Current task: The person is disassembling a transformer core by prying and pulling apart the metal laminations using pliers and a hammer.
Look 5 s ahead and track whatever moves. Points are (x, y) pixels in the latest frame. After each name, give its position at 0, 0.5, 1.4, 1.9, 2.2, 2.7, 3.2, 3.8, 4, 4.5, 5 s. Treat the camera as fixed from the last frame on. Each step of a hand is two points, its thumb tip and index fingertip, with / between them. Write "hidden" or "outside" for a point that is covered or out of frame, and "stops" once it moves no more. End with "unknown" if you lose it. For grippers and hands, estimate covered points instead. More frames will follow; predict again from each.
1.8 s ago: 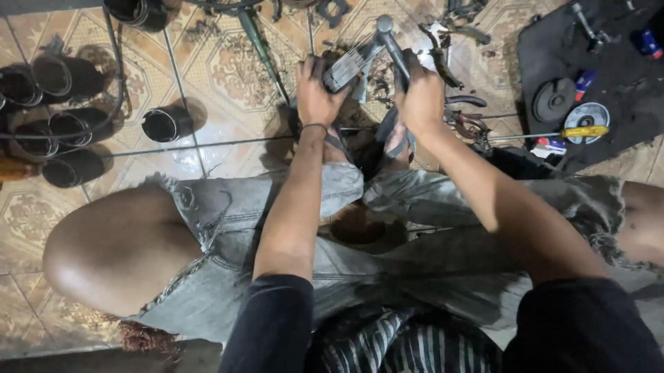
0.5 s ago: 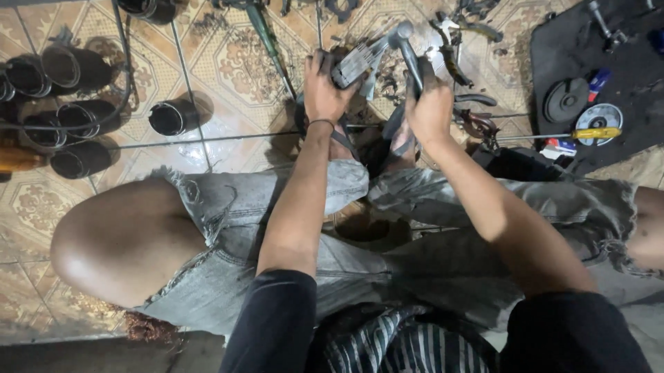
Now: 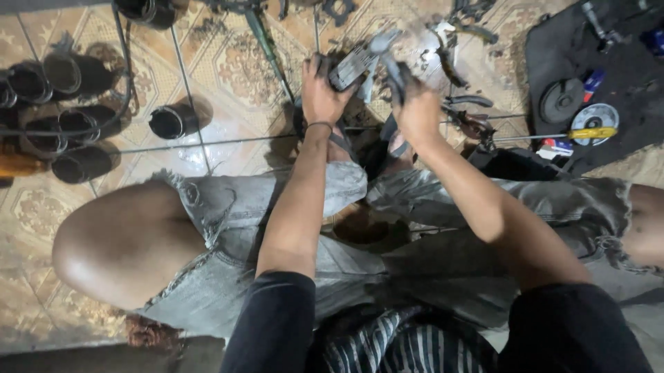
steel hammer: (392, 68) (417, 58) (456, 69) stops
left hand: (359, 83)/(334, 65) (361, 82)/(333, 65) (357, 89)/(331, 65) (362, 84)/(336, 67) (358, 85)/(331, 69) (362, 84)/(335, 69) (370, 81)/(353, 51) (355, 88)/(348, 61) (360, 89)/(352, 62) (360, 88)/(354, 64) (352, 86)/(351, 59)
right hand: (398, 86)/(402, 61) (421, 81)/(423, 65) (379, 61)/(372, 48) (376, 63)/(373, 51) (389, 43)/(385, 30) (386, 72)/(380, 42) (384, 71)/(372, 55) (378, 79)/(365, 68) (375, 75)/(361, 69) (384, 70)/(364, 48) (388, 70)/(374, 59)

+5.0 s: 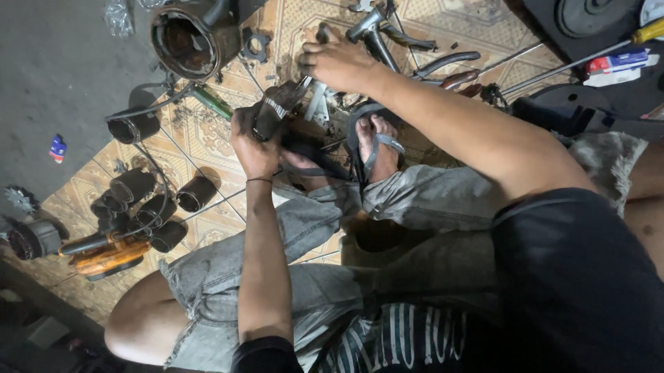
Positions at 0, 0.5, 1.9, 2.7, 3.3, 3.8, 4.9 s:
left hand: (280, 127)/(263, 106) (280, 132)/(265, 105) (290, 126)/(269, 104) (288, 129)/(270, 108) (297, 124)/(272, 101) (267, 121)/(262, 113) (268, 119)/(257, 113)
right hand: (326, 77)/(307, 75) (332, 89)/(319, 91) (327, 81)/(313, 81) (325, 85)/(311, 87) (293, 92)/(289, 84) (297, 93)/(292, 84) (291, 94)/(289, 81)

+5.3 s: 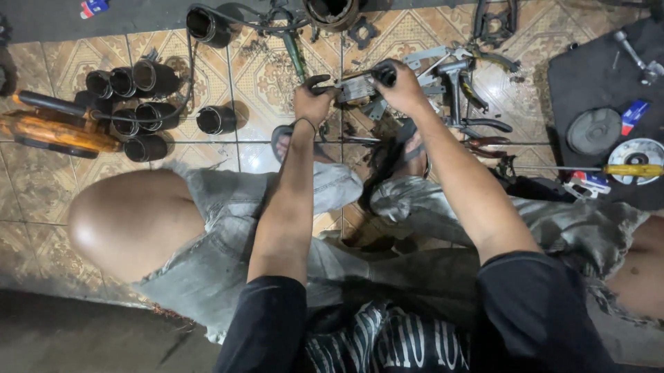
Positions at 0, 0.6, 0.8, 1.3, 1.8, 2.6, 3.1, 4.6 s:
left hand: (335, 91)/(329, 80) (308, 102)/(307, 95) (303, 102)/(300, 91) (346, 92)/(325, 81) (355, 86)/(333, 100) (357, 85)/(340, 102) (350, 96)/(340, 84) (346, 96)/(342, 90)

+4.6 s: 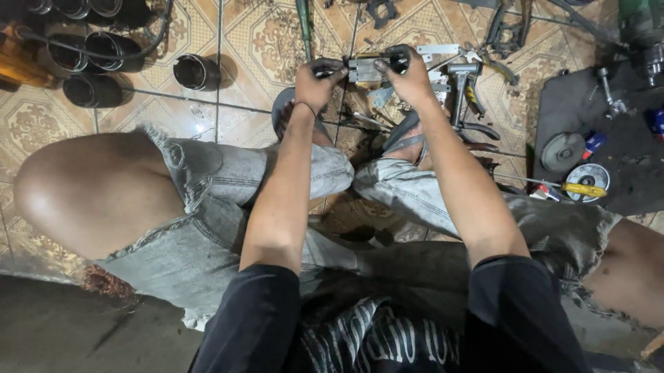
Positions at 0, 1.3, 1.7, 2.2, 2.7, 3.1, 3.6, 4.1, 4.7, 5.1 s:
laminated metal core with shaft: (366, 70) (368, 68) (367, 66) (366, 65) (367, 66) (370, 68) (373, 69) (359, 76) (359, 76) (352, 76)
thin metal prying tool: hidden hidden hidden hidden hidden hidden hidden hidden (396, 107) (391, 70)
bunch of silver lamination strips: hidden hidden hidden hidden (397, 65) (414, 68) (403, 70) stops
left hand: (345, 73)/(342, 66) (318, 80)/(304, 68) (353, 70)/(345, 70) (348, 70)/(340, 64) (353, 72)/(343, 61) (369, 84)/(350, 53) (374, 79)/(354, 41) (281, 45)/(281, 5) (334, 110)/(323, 66) (338, 92)/(327, 51)
right hand: (377, 66)/(388, 54) (379, 62)/(387, 51) (379, 61)/(388, 55) (378, 61)/(388, 56) (377, 61)/(389, 58) (444, 58)/(451, 48) (444, 77)/(450, 62) (433, 91)/(435, 80) (373, 128)/(380, 131) (387, 92)/(387, 84)

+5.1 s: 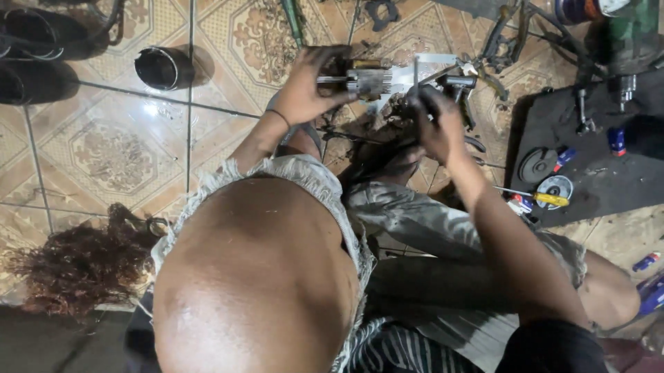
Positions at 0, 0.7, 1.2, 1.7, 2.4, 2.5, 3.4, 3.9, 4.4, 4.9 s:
thin metal prying tool: (417, 81) (376, 91) (369, 88) (377, 90) (375, 88) (373, 88) (374, 90) (374, 90) (362, 88) (373, 92)
left hand: (354, 97)/(347, 49) (351, 97)/(353, 60) (355, 100)/(356, 66) stops
right hand: (410, 104)/(410, 95) (397, 91)/(392, 103) (395, 84)/(394, 94) (399, 88)/(404, 109) (411, 93)/(402, 98) (413, 93)/(402, 101) (412, 97)/(404, 102) (407, 90)/(405, 104) (395, 95)/(382, 97) (396, 88)/(399, 102)

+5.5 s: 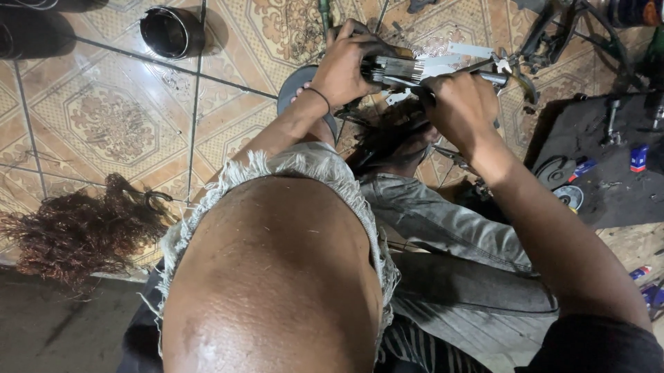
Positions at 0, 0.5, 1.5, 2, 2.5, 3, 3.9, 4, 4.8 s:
thin metal prying tool: (408, 84) (396, 79) (404, 85) (405, 85) (404, 87) (391, 85) (404, 88) stops
right hand: (455, 96)/(441, 103) (431, 84)/(427, 104) (451, 94)/(432, 97) (433, 90)/(437, 112) (430, 90)/(428, 107) (419, 94)/(413, 98) (431, 90)/(429, 101) stops

